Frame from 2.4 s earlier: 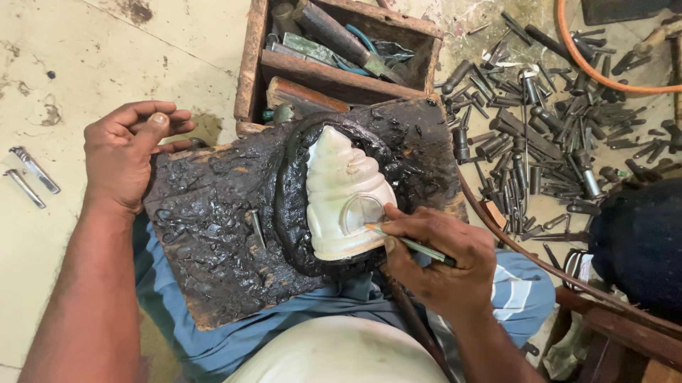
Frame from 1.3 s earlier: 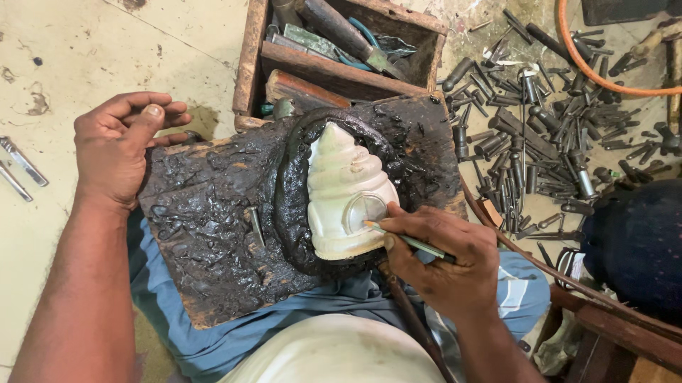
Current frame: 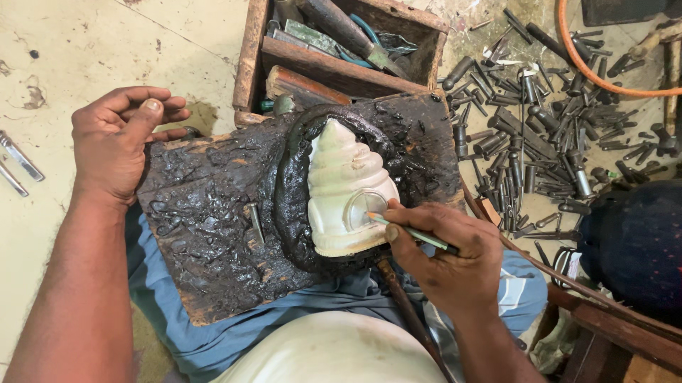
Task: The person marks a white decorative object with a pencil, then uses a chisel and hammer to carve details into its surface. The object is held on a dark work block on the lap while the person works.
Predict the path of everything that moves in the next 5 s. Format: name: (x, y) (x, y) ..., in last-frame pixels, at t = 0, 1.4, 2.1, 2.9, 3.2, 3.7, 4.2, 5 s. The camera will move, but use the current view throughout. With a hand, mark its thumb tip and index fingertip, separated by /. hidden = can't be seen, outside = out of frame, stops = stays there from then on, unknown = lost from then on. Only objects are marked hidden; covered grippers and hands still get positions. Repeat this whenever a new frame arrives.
green and black pencil: (413, 232) (413, 237) (428, 215) (418, 211) (428, 216) (426, 218) (422, 211) (419, 209)
right hand: (392, 226)/(394, 208) (396, 236)/(390, 222) (405, 212)/(402, 201) (404, 216)/(396, 200) (410, 218)/(400, 209) (404, 222)/(398, 215) (405, 212)/(398, 203) (398, 214)/(393, 196)

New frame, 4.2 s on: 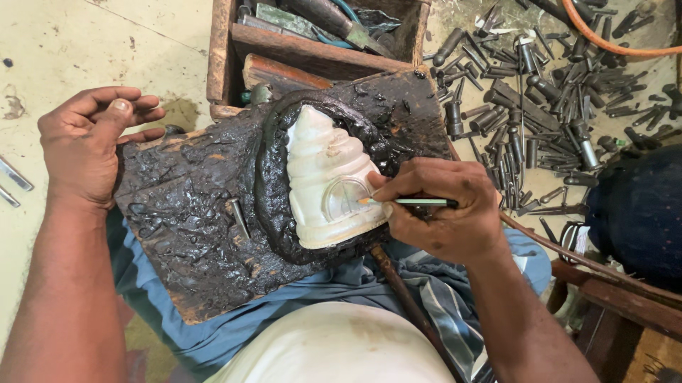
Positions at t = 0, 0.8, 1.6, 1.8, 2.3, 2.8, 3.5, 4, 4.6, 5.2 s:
green and black pencil: (409, 201) (406, 199) (430, 166) (422, 145) (404, 250) (332, 339) (375, 346) (459, 245) (373, 209) (393, 196)
dark pitch-covered work board: (280, 196) (283, 196) (295, 199) (285, 200) (276, 195) stops
white conical decorative piece: (328, 182) (330, 183) (343, 182) (329, 188) (314, 185) stops
left hand: (126, 100)/(138, 94) (130, 99)/(140, 92) (130, 125)/(143, 125) (112, 187)/(122, 182) (162, 253)/(163, 233) (301, 358)/(311, 339) (339, 338)/(340, 318) (283, 250)/(285, 213) (286, 219)/(302, 178) (293, 220)/(300, 181)
right hand: (392, 203)/(383, 194) (385, 206)/(378, 187) (425, 161)/(419, 147) (423, 139)/(414, 126) (411, 253)/(410, 248) (359, 347)/(364, 328) (362, 356)/(356, 314) (451, 257)/(433, 236) (383, 240)/(339, 208) (385, 223)/(352, 201)

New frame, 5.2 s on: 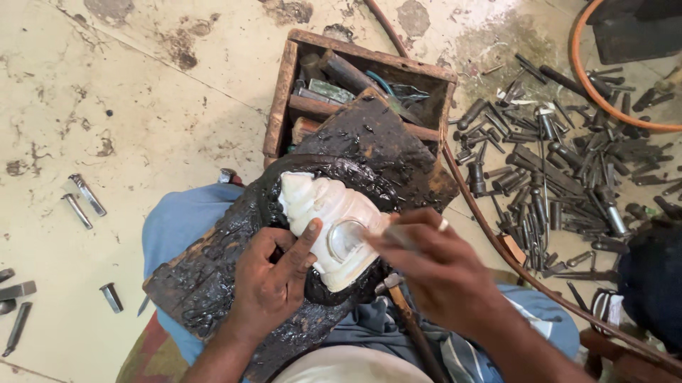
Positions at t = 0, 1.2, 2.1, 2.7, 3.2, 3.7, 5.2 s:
green and black pencil: (396, 238) (414, 248) (405, 243) (403, 240) (409, 247) (420, 227) (407, 221)
white conical decorative piece: (332, 226) (351, 227) stops
left hand: (314, 253)/(323, 221) (327, 260)/(315, 210) (327, 257)/(313, 208) (327, 257)/(313, 207) (328, 256)/(314, 207) (330, 257)/(314, 207) (325, 251)/(311, 203)
right hand: (389, 261)/(363, 240) (393, 251)/(389, 235) (388, 248)/(384, 234) (387, 246)/(381, 230) (395, 253)/(383, 244) (407, 230)/(401, 221) (404, 227)/(391, 222)

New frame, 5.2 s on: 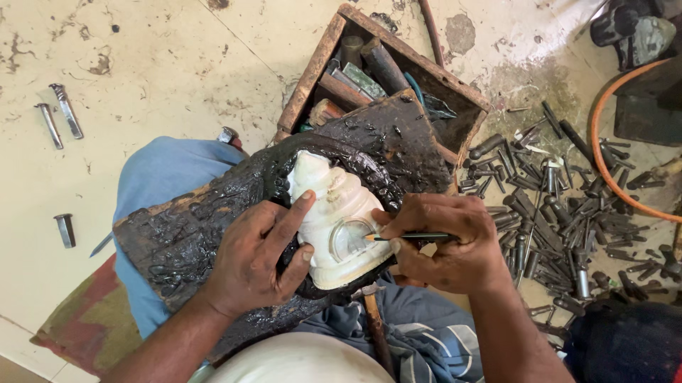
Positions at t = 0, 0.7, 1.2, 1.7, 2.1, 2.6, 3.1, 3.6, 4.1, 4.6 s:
green and black pencil: (407, 236) (409, 245) (411, 240) (405, 246) (425, 299) (332, 328) outside (7, 202) stops
dark pitch-covered work board: (286, 217) (292, 215) (293, 213) (290, 213) (284, 214) (301, 216) stops
white conical decorative piece: (336, 219) (336, 219) (337, 218) (334, 219) (335, 222) (349, 216) stops
wooden-handled hammer: (378, 332) (378, 332) (378, 332) (378, 332) (378, 332) (378, 332) (378, 332) (378, 332) (383, 337) (481, 339)
small steel chisel: hidden hidden hidden hidden hidden hidden (113, 218) (102, 214) (89, 210) (341, 178)
left hand: (309, 245)/(308, 191) (309, 246)/(308, 190) (311, 244)/(310, 190) (308, 244)/(308, 190) (298, 250)/(298, 196) (308, 354)/(328, 316) outside (122, 200)/(129, 197) (90, 200)/(88, 185) (336, 193)/(352, 172)
right hand: (400, 241)/(389, 233) (393, 250)/(387, 244) (396, 245)/(388, 238) (396, 251)/(391, 251) (425, 308)/(420, 299) (356, 345)/(364, 325) (410, 278)/(420, 258) (407, 290)/(412, 281) (371, 347)/(388, 325) (437, 378)/(464, 335)

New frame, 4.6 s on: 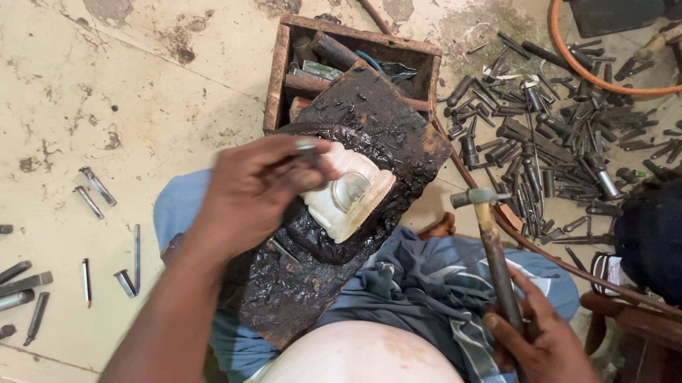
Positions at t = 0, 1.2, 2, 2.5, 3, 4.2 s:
wooden-handled hammer: (496, 259) (507, 178) (437, 201) (484, 190) (538, 176) (681, 314)
small steel chisel: (310, 157) (355, 163) (349, 165) (357, 168) (352, 165) (352, 165)
left hand: (318, 174)/(326, 153) (348, 171)/(361, 159) (342, 169)/(357, 162) (345, 172)/(364, 158) (350, 172)/(361, 156) (351, 174)/(361, 156)
right hand: (488, 318)/(503, 272) (539, 268)/(557, 213) (496, 291)/(502, 234) (530, 298)/(544, 248) (576, 286)/(596, 233) (603, 283)/(620, 238)

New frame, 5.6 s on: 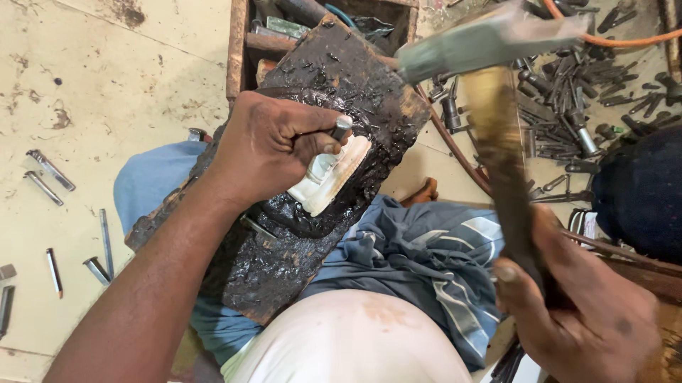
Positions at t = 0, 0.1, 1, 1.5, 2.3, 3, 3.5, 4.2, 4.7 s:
wooden-handled hammer: (504, 160) (439, 184) (439, 198) (517, 188) (526, 197) (444, 213) (455, 225) (503, 217) (474, 221)
small steel chisel: (340, 131) (341, 133) (348, 134) (358, 134) (365, 137) (359, 147) (368, 150) (374, 151) (375, 156)
left hand: (331, 139)/(343, 123) (333, 138)/(344, 120) (340, 140)/(354, 123) (343, 140)/(358, 123) (335, 145)/(362, 131) (343, 149)/(369, 135) (327, 152)/(367, 141) (340, 156)/(368, 143) (355, 157)/(370, 143)
right hand: (495, 264)/(521, 216) (473, 273)/(489, 222) (478, 283)/(487, 245) (480, 271)/(494, 250) (466, 286)/(488, 248) (466, 286)/(486, 252) (463, 291)/(486, 255) (454, 293)/(478, 256) (465, 290)/(487, 258)

